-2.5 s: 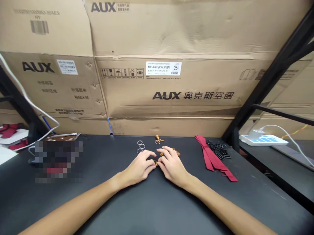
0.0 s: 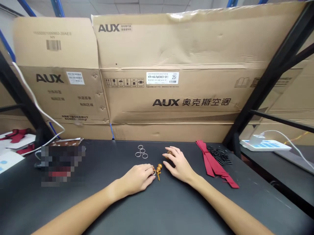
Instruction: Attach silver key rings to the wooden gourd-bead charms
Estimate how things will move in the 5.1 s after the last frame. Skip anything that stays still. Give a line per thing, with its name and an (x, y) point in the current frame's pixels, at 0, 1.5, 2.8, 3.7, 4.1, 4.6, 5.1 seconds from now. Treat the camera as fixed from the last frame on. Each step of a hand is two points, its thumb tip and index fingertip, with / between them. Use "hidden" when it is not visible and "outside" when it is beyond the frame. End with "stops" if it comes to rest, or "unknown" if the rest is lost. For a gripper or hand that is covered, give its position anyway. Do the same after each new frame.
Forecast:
silver key ring: (154, 172) (154, 169) (155, 169) (151, 168) (147, 159) (148, 161) (147, 158)
wooden gourd-bead charm: (159, 170) (156, 172) (156, 165) (160, 162) (163, 156) hidden hidden
left hand: (154, 176)/(155, 177) (153, 172)/(154, 174) (154, 171)/(155, 175) (153, 171)/(152, 173) (148, 162)/(148, 152) (145, 160)/(150, 153) (148, 165)/(153, 155)
right hand: (165, 162)/(162, 157) (159, 171)/(158, 174) (160, 165)/(160, 167) (162, 163)/(161, 164) (165, 161)/(166, 150) (164, 159)/(160, 154) (163, 159)/(160, 153)

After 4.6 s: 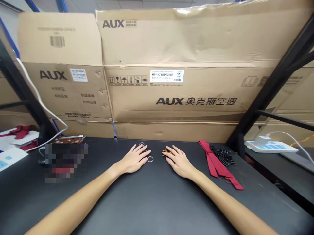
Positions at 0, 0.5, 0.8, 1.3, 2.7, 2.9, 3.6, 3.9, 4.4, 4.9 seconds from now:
silver key ring: (151, 159) (150, 156) (147, 154) (144, 150) (137, 149) (137, 149) (137, 149) (137, 149) (137, 149) (141, 150)
left hand: (147, 159)/(152, 151) (151, 163)/(155, 154) (151, 158)/(151, 147) (146, 156)/(145, 146) unknown

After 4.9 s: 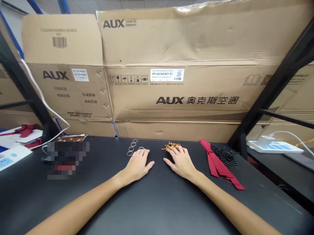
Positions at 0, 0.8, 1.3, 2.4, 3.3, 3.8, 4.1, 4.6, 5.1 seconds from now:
silver key ring: (141, 149) (154, 162) (153, 162) (158, 164) (155, 162) (155, 163) stops
wooden gourd-bead charm: (168, 148) (162, 162) (160, 162) (162, 168) (158, 164) stops
left hand: (153, 161)/(151, 151) (153, 164)/(154, 165) (153, 164)/(152, 167) (158, 163)/(157, 169) (154, 161)/(153, 166) stops
right hand: (166, 157)/(166, 150) (166, 164)/(162, 166) (162, 161)/(163, 165) (160, 160)/(162, 166) (160, 168)/(163, 167) (162, 166)/(164, 167) (161, 166)/(163, 169) (161, 168)/(164, 170) (163, 166)/(167, 171)

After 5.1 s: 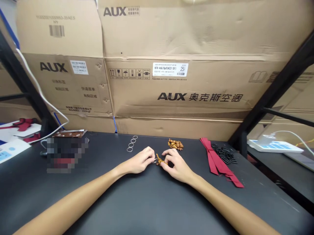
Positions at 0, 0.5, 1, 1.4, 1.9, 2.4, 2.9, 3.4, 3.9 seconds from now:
left hand: (155, 158)/(153, 163) (150, 163)/(158, 167) (157, 166)/(153, 163) (154, 161)/(154, 164) (154, 163)/(154, 165) (155, 163)/(154, 166) (155, 164)/(155, 167) (155, 164)/(155, 167) (154, 162)/(153, 160)
right hand: (163, 163)/(167, 167) (163, 161)/(164, 161) (162, 163)/(164, 164) (162, 163)/(164, 163) (162, 161)/(163, 161) (162, 161)/(164, 160) stops

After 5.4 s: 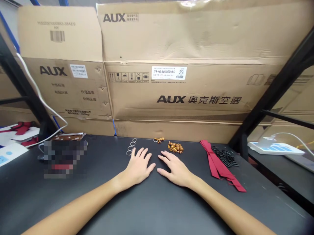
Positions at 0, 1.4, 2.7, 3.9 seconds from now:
silver key ring: (129, 153) (156, 162) stops
wooden gourd-bead charm: hidden (172, 152) (159, 164) (160, 164)
left hand: (154, 164)/(152, 154) (153, 162)/(155, 164) (156, 162)/(155, 168) (157, 163)/(155, 169)
right hand: (159, 170)/(158, 156) (174, 156)/(171, 154) (163, 163)/(163, 168) (161, 164)/(163, 167)

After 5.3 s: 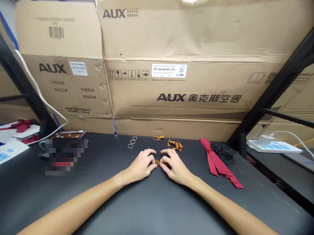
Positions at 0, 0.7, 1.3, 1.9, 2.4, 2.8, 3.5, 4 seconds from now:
silver key ring: (156, 163) (155, 164) (155, 162) (156, 163) (157, 150) stops
wooden gourd-bead charm: (158, 163) (159, 164) (160, 163) (162, 161) (160, 143) stops
left hand: (156, 165)/(155, 167) (156, 166)/(155, 166) (155, 164)/(154, 168) (157, 168)/(151, 171) (154, 160)/(152, 154) (155, 163)/(153, 153) (155, 164)/(153, 152) (155, 163)/(151, 150)
right hand: (162, 163)/(162, 165) (162, 163)/(162, 165) (163, 162)/(163, 164) (164, 162)/(167, 168) (161, 161)/(161, 160) (159, 167)/(156, 153) stops

